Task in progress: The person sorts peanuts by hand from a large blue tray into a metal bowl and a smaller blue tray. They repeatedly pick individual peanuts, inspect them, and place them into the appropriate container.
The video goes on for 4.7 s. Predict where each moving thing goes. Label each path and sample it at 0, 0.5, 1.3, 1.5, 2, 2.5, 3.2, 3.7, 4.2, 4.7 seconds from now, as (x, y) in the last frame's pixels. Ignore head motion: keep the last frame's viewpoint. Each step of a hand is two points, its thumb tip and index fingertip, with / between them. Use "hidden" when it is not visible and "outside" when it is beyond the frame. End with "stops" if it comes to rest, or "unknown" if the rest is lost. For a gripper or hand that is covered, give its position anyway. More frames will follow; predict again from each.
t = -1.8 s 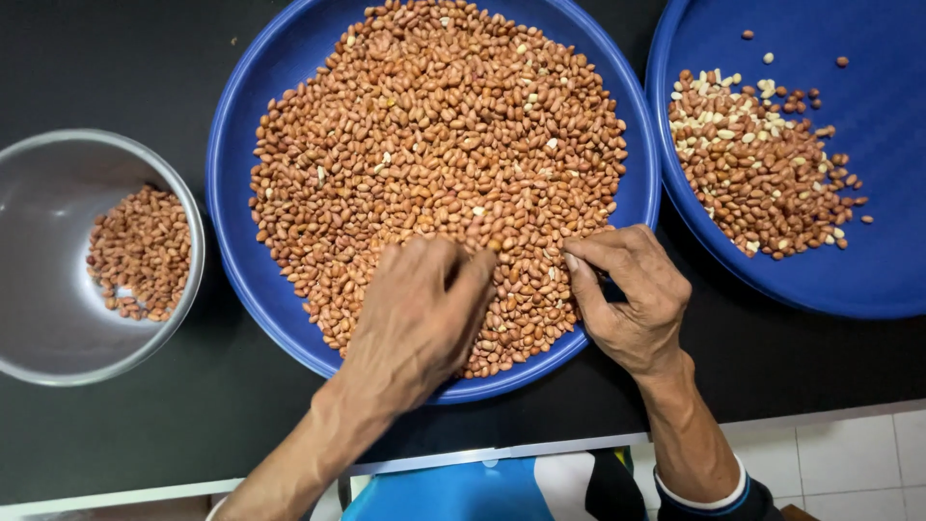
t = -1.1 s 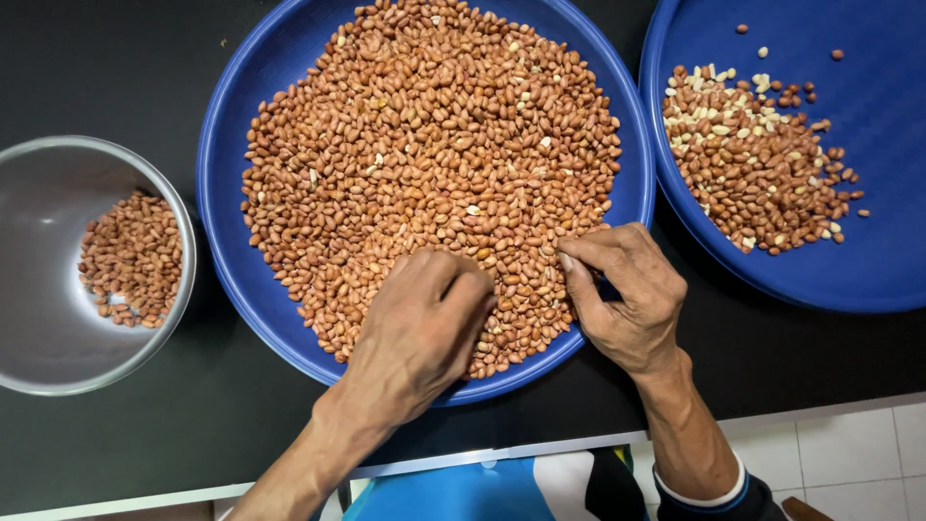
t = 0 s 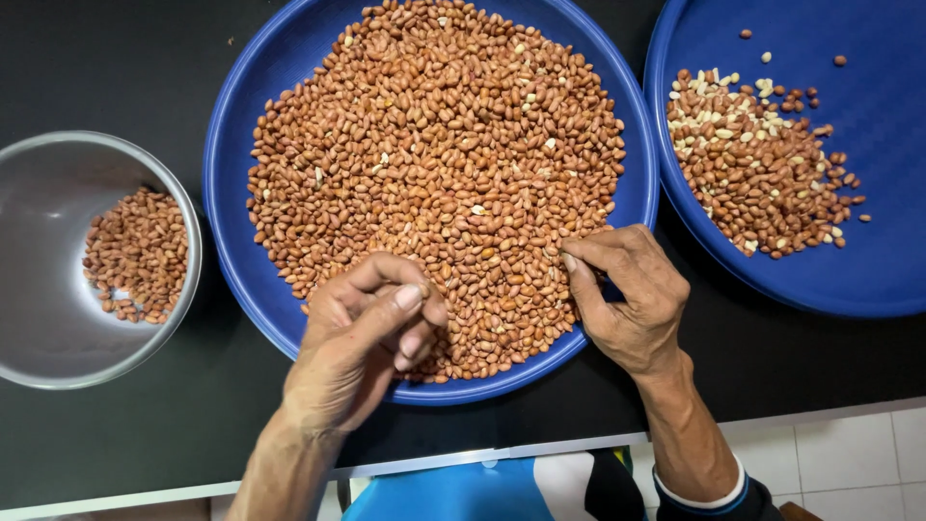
left hand: (416, 296)/(419, 292) (27, 235)/(50, 237) (429, 315)/(433, 292) (465, 320)/(450, 319) (445, 312)/(447, 309) (438, 313)/(433, 317) (457, 333)/(458, 328) (476, 340)/(473, 334) (495, 338)/(485, 337) (499, 319)/(493, 335)
right hand: (572, 252)/(567, 246) (572, 257)/(565, 249) (523, 337)/(515, 301) (512, 320)/(501, 300) (510, 323)/(513, 320) (515, 333)/(512, 319) (519, 327)/(514, 314) (524, 324)/(519, 311) (527, 321)/(523, 307) (545, 317)/(546, 303)

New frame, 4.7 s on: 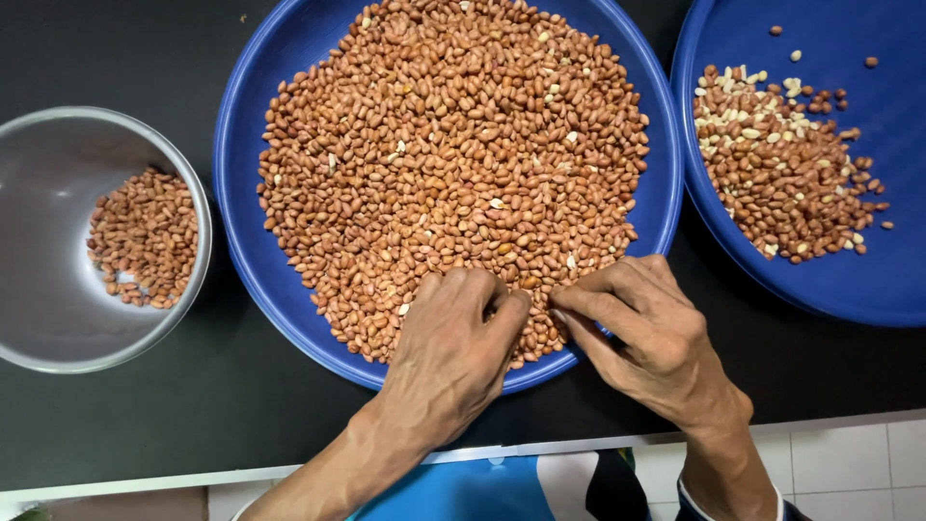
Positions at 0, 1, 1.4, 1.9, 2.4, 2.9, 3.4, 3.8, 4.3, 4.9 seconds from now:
left hand: (509, 309)/(503, 325) (158, 256)/(166, 241) (364, 286)/(364, 277) (341, 280)/(344, 276) (398, 256)/(401, 246) (384, 237)/(389, 232) (417, 252)/(418, 245) (388, 226)/(393, 221) (382, 254)/(387, 249) (433, 284)/(427, 283)
right hand: (556, 309)/(559, 294) (687, 215)/(694, 205) (413, 338)/(407, 327) (464, 221)/(473, 214) (516, 249)/(519, 227) (485, 245)/(493, 253) (531, 247)/(519, 241) (463, 257)/(461, 248) (463, 254)/(467, 246) (534, 260)/(527, 249)

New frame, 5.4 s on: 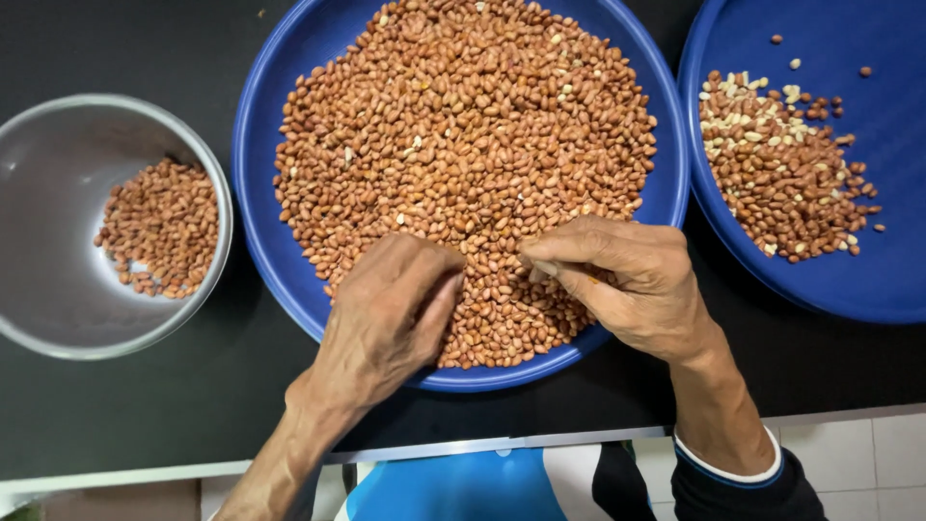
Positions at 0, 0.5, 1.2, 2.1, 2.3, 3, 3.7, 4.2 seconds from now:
left hand: (453, 273)/(461, 271) (534, 313)/(540, 297) (538, 336)/(497, 329) (444, 245)/(439, 246) (481, 265)/(480, 254) (532, 260)/(514, 275) (543, 251)/(532, 261) (569, 254)/(583, 247)
right hand: (545, 263)/(528, 247) (544, 295)/(534, 278) (540, 325)/(529, 310) (786, 172)/(812, 145) (623, 239)/(620, 220) (592, 263)/(594, 243) (597, 257)/(593, 233) (613, 252)/(612, 233)

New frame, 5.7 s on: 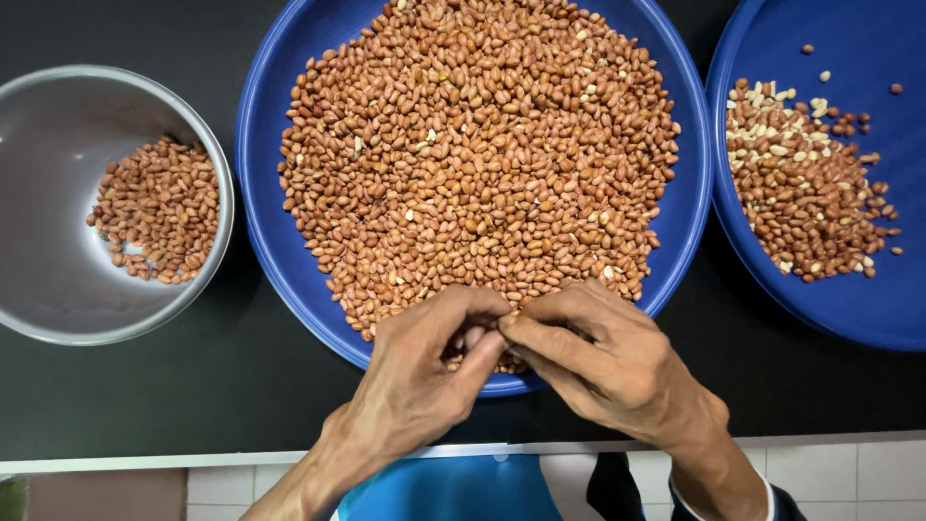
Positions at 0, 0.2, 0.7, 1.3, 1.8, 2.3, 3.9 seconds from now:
left hand: (494, 337)/(505, 317) (504, 318)/(500, 308) (381, 275)/(383, 281) (429, 313)/(430, 304) (460, 333)/(444, 345) (491, 333)/(486, 330) (474, 324)/(481, 329)
right hand: (516, 348)/(509, 324) (529, 333)/(525, 303) (528, 368)/(501, 358) (624, 301)/(618, 282) (728, 250)/(736, 244) (721, 255)/(725, 250) (854, 208)/(850, 206)

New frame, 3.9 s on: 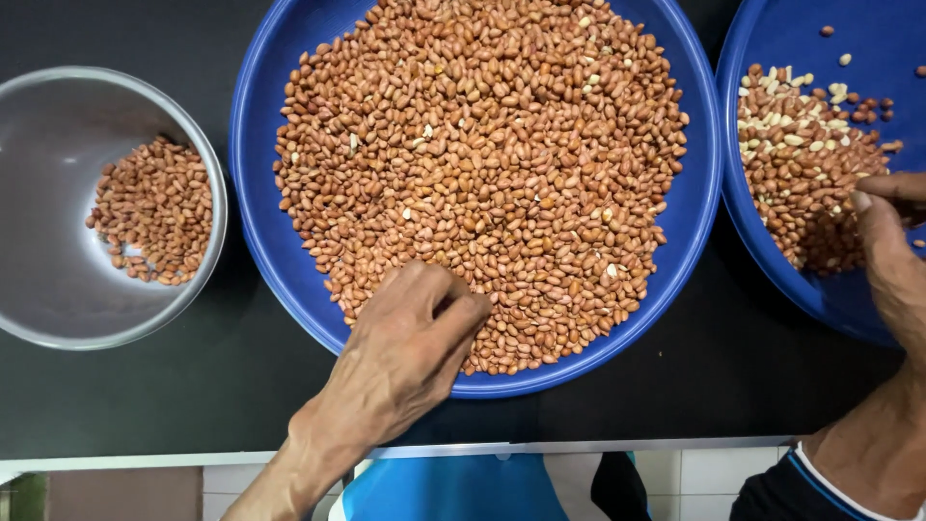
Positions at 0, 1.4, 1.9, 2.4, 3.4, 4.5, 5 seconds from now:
left hand: (471, 311)/(479, 316) (253, 237)/(258, 226) (478, 308)/(475, 300) (491, 308)/(494, 298) (109, 206)/(82, 174) (446, 261)/(448, 255) (519, 286)/(519, 272)
right hand: (869, 187)/(865, 186) (597, 284)/(597, 269) (572, 290)/(573, 278) (586, 288)/(588, 276) (625, 272)/(630, 252) (635, 271)/(645, 269) (590, 284)/(595, 260)

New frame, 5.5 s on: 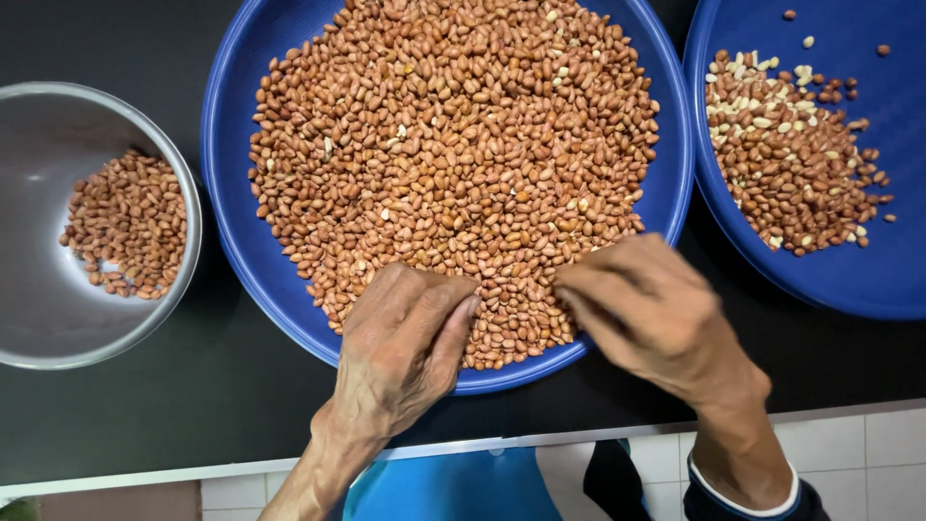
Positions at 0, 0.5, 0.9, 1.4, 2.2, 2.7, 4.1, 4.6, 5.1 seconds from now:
left hand: (473, 298)/(474, 291) (473, 296)/(474, 292) (473, 296)/(471, 290) (506, 309)/(503, 282) (521, 301)/(514, 296) (499, 322)/(493, 307) (477, 320)/(477, 320) (434, 288)/(437, 297) (523, 310)/(514, 328)
right hand: (559, 295)/(563, 276) (844, 192)/(862, 160) (549, 308)/(543, 287) (550, 303)/(556, 296) (632, 268)/(632, 259) (613, 276)/(624, 264) (610, 277)/(617, 266) (614, 274)/(616, 265) (606, 278)/(614, 267)

